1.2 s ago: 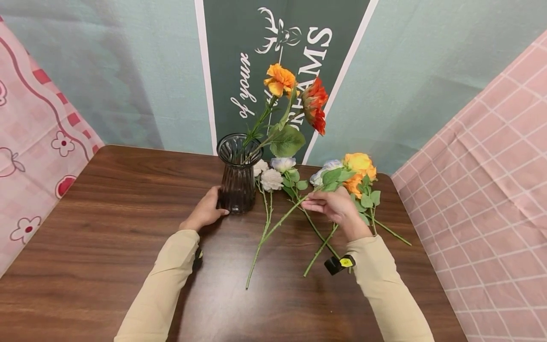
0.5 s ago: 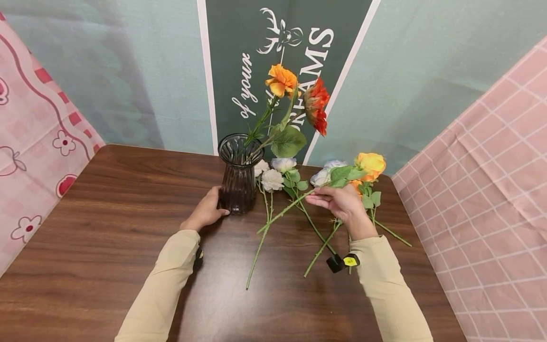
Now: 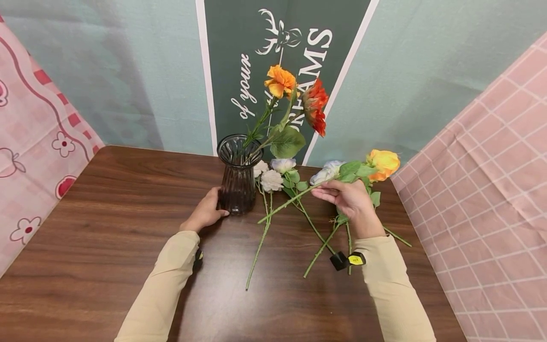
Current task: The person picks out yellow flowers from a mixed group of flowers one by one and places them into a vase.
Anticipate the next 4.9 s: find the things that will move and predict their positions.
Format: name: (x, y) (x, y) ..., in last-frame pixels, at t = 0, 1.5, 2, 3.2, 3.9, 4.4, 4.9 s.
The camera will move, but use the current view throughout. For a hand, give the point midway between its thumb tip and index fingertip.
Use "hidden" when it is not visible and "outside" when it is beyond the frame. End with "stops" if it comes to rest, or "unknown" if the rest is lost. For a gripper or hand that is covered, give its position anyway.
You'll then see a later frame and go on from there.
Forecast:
yellow rose with tight bloom: (333, 181) (341, 142) (339, 135) (328, 132) (317, 129) (308, 132) (305, 133)
right hand: (329, 183) (335, 141) (332, 134) (308, 136) (291, 138) (288, 146) (296, 143)

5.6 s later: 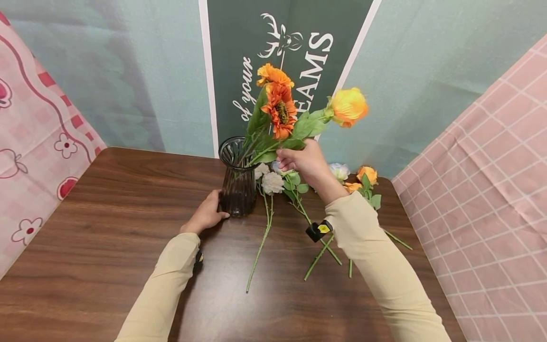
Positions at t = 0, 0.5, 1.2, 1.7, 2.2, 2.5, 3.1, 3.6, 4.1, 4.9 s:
right hand: (281, 150) (278, 152) (287, 161) (297, 163) (309, 169) (321, 173) (349, 185) (358, 208) (348, 232) (341, 234)

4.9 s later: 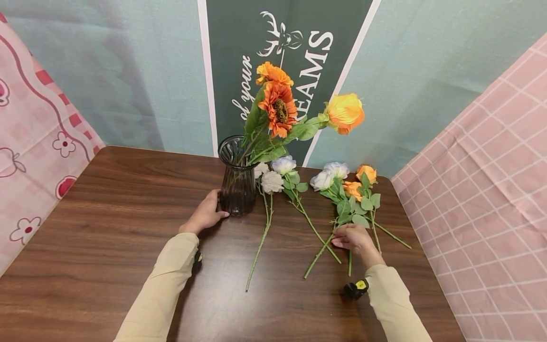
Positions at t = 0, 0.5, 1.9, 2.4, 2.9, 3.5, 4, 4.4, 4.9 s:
large open yellow-orange rose: (338, 223) (338, 223) (338, 221) (338, 219) (340, 215) (341, 206) (342, 198) (343, 195) (345, 189)
right hand: (341, 233) (341, 232) (341, 230) (341, 229) (345, 223) (343, 214) (344, 204) (343, 200) (344, 193)

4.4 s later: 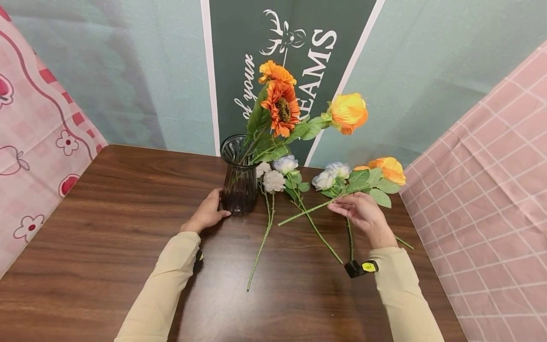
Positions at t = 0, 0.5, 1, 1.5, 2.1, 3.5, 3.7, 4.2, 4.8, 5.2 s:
large open yellow-orange rose: (345, 195) (348, 189) (349, 182) (349, 172) (349, 157) (341, 136) (340, 134) (336, 131) (329, 129) (326, 127)
right hand: (345, 200) (346, 193) (347, 185) (345, 176) (345, 160) (322, 142) (320, 139) (314, 139) (305, 140) (301, 139)

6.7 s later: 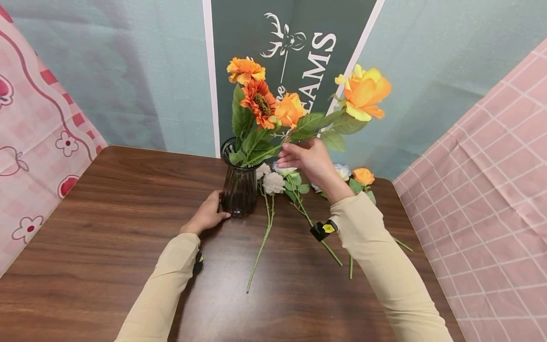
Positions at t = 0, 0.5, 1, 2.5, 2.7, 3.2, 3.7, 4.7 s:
large open yellow-orange rose: (312, 128) (305, 131) (306, 132) (276, 142) (268, 142) stops
right hand: (287, 145) (280, 148) (295, 144) (282, 153) (283, 154) (291, 157) (301, 171) (331, 197)

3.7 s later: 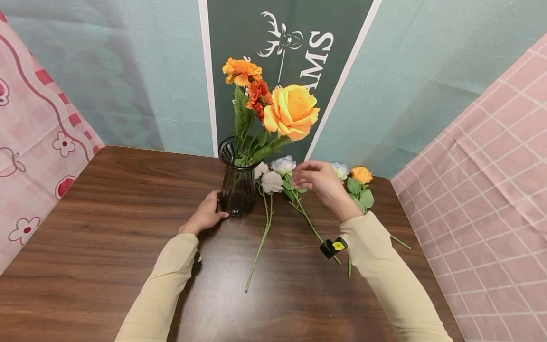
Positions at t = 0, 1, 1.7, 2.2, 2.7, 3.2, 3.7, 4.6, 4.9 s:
right hand: (299, 171) (329, 196) (365, 203) (378, 217) (381, 225) (378, 228) stops

